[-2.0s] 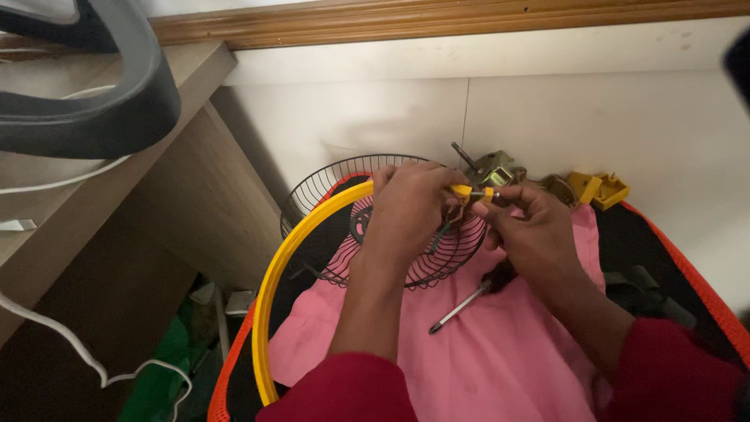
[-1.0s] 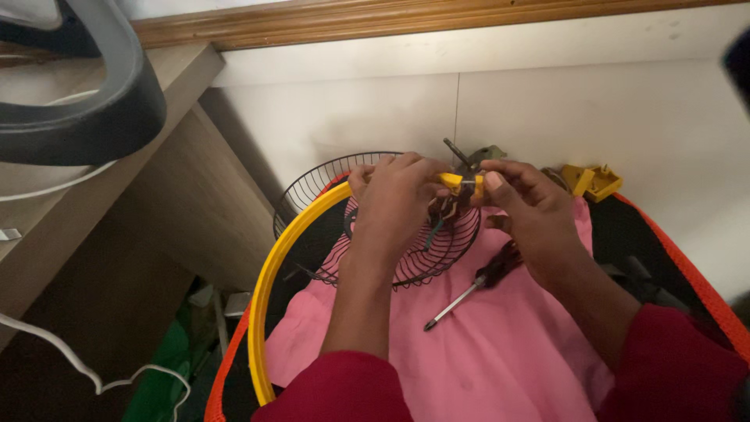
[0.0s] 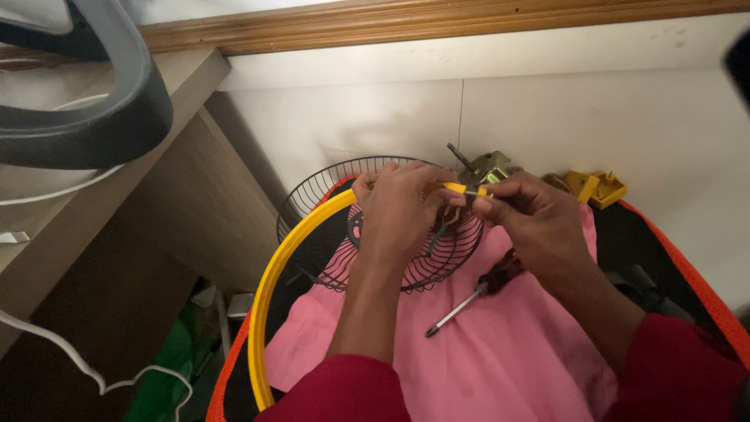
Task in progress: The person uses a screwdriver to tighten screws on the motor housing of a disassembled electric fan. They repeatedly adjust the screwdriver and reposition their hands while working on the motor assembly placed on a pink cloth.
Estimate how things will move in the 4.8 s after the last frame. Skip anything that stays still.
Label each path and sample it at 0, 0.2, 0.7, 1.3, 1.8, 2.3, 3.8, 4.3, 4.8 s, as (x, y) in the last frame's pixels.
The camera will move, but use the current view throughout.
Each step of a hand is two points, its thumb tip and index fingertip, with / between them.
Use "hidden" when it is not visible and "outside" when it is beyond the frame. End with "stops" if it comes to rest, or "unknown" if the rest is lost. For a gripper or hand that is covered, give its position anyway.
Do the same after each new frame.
dark-handled screwdriver: (479, 291) (479, 291) (479, 291) (479, 291) (479, 291) (479, 291) (480, 286) (494, 270) (514, 238)
small metal screw: (477, 195) (476, 195) (479, 197) (489, 202) (494, 202) (494, 200) (466, 189) (460, 194) (445, 187)
left hand: (445, 192)/(451, 182) (450, 189)/(451, 180) (455, 196)/(456, 185) (455, 198)/(463, 188) (461, 198)/(467, 188) (473, 189)/(471, 190) (457, 199)/(448, 179) (440, 192)/(448, 182) (436, 189)/(430, 178)
right hand: (482, 205)/(480, 196) (481, 206)/(482, 193) (487, 206)/(483, 194) (482, 207)/(480, 194) (482, 207)/(484, 197) (479, 207)/(480, 195) (519, 221)/(518, 232) (520, 213)/(509, 203) (567, 194)/(552, 196)

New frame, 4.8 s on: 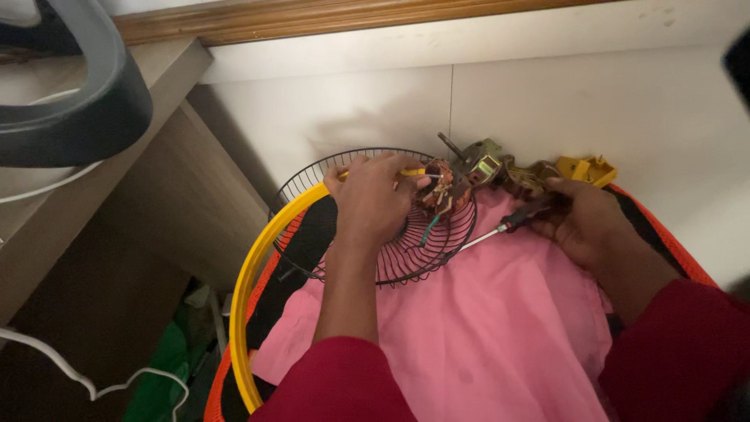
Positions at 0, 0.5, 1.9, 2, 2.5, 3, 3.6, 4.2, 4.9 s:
dark-handled screwdriver: (504, 226) (531, 210) (510, 155) (492, 185) (504, 160) (498, 170) (492, 173) (493, 186) (509, 179)
small metal screw: (434, 176) (433, 179) (422, 172) stops
right hand: (555, 180)/(540, 183) (599, 163)/(589, 160) (556, 154)/(541, 171) (547, 171)/(540, 184) (551, 160)/(541, 170) (548, 166)/(540, 174) (550, 167)/(547, 174) (546, 174)/(543, 184) (576, 160)/(563, 164)

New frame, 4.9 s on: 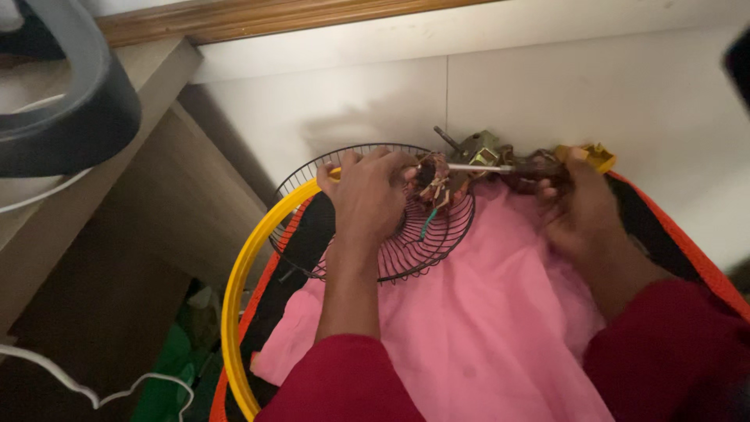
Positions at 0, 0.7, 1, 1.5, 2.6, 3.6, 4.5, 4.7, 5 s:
yellow plastic fan rim: (251, 246) (252, 244) (252, 245) (251, 244) (247, 247) (237, 252) stops
dark-handled screwdriver: (507, 170) (491, 176) (493, 173) (491, 164) (488, 170) (482, 176) (480, 174) stops
small metal screw: (416, 166) (423, 171) (424, 168) (418, 168) (408, 170) (403, 178) stops
left hand: (407, 170)/(410, 165) (422, 171)/(420, 164) (421, 171)/(419, 165) (416, 171)/(416, 167) (411, 176)/(411, 168) (392, 181)/(403, 176) (395, 180)/(402, 170) stops
right hand: (576, 149)/(563, 153) (557, 160)/(540, 164) (559, 157)/(543, 163) (537, 161)/(572, 144) (545, 149)/(547, 159) (550, 161)/(528, 168) (542, 166)/(531, 160) (541, 165)/(524, 179) (542, 174)/(540, 165)

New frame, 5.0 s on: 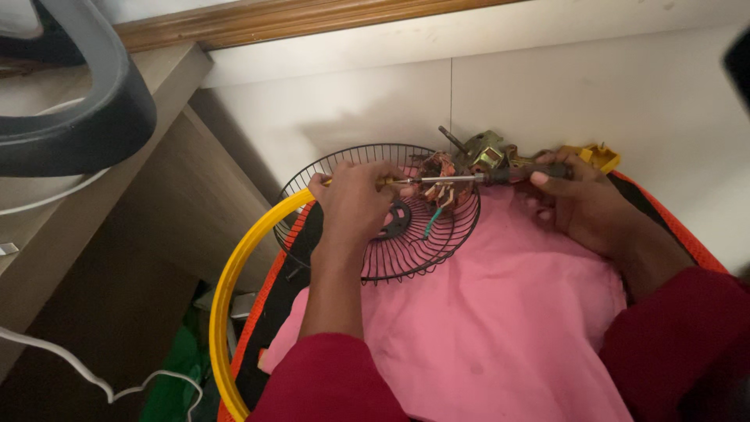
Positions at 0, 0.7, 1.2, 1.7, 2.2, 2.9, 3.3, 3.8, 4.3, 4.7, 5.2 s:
yellow plastic fan rim: (240, 252) (241, 252) (241, 253) (240, 252) (240, 254) (241, 253) (242, 252) (243, 254) (249, 251) (248, 250) (267, 239)
dark-handled screwdriver: (480, 178) (479, 180) (478, 180) (478, 179) (480, 176) (483, 178) (483, 176) (484, 178) (520, 168) (501, 235) (465, 245)
small metal screw: (403, 181) (403, 180) (403, 181) (401, 180) (405, 184) (408, 183) (406, 182) (406, 184) (411, 176) (416, 175) (460, 171)
left hand: (397, 184)/(402, 176) (398, 185)/(400, 177) (395, 185)/(401, 178) (396, 182)/(401, 175) (404, 188)/(404, 184) (404, 184)/(405, 181) (402, 186)/(404, 181) (414, 189)/(406, 180) (413, 182)/(413, 174) (405, 184)/(407, 172) (440, 179)/(447, 165)
right hand: (546, 177)/(544, 168) (540, 166)/(522, 177) (538, 176)/(531, 171) (535, 176)/(525, 171) (543, 163)/(544, 152) (539, 162)/(529, 164) (540, 152)/(524, 167) (542, 154)/(524, 170) (569, 155)/(549, 166) (530, 177)/(534, 180) (517, 159)/(518, 158)

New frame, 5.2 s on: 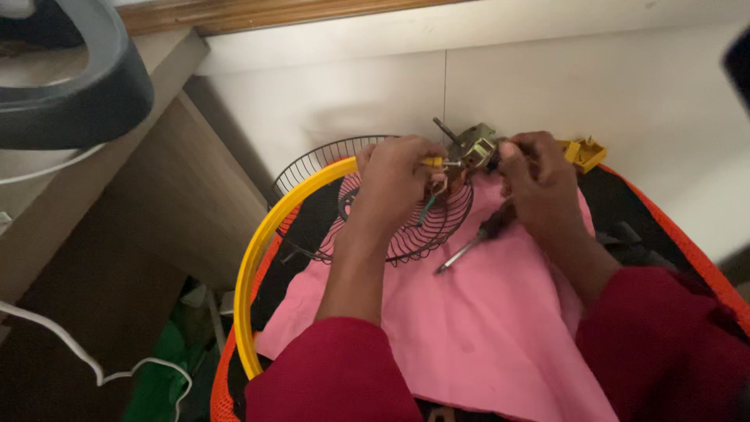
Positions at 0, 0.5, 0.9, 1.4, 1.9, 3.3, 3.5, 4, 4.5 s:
yellow plastic fan rim: (266, 227) (281, 226) stops
small metal screw: (452, 163) hidden hidden hidden hidden (468, 175) (466, 174) stops
left hand: (434, 171)/(441, 158) (461, 180)/(466, 171) (458, 184)/(463, 172) (454, 181)/(458, 173) (452, 183)/(461, 170) (455, 179)/(463, 168) (456, 178)/(459, 168) stops
right hand: (507, 153)/(508, 153) (470, 172)/(465, 191) (468, 179)/(465, 184) (465, 178)/(468, 200) (477, 173)/(478, 201) (472, 181)/(473, 180) (470, 173)/(468, 189) (467, 177)/(474, 186) (469, 181)/(466, 185)

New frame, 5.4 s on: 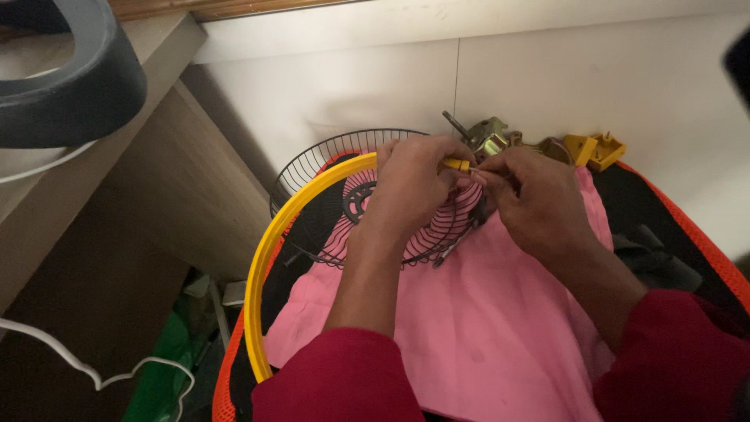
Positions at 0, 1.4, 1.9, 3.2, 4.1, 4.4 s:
right hand: (483, 178)/(486, 170) (486, 160)/(473, 187) (488, 162)/(482, 165) (480, 160)/(474, 160) (482, 164)/(479, 158) (496, 163)/(490, 153)

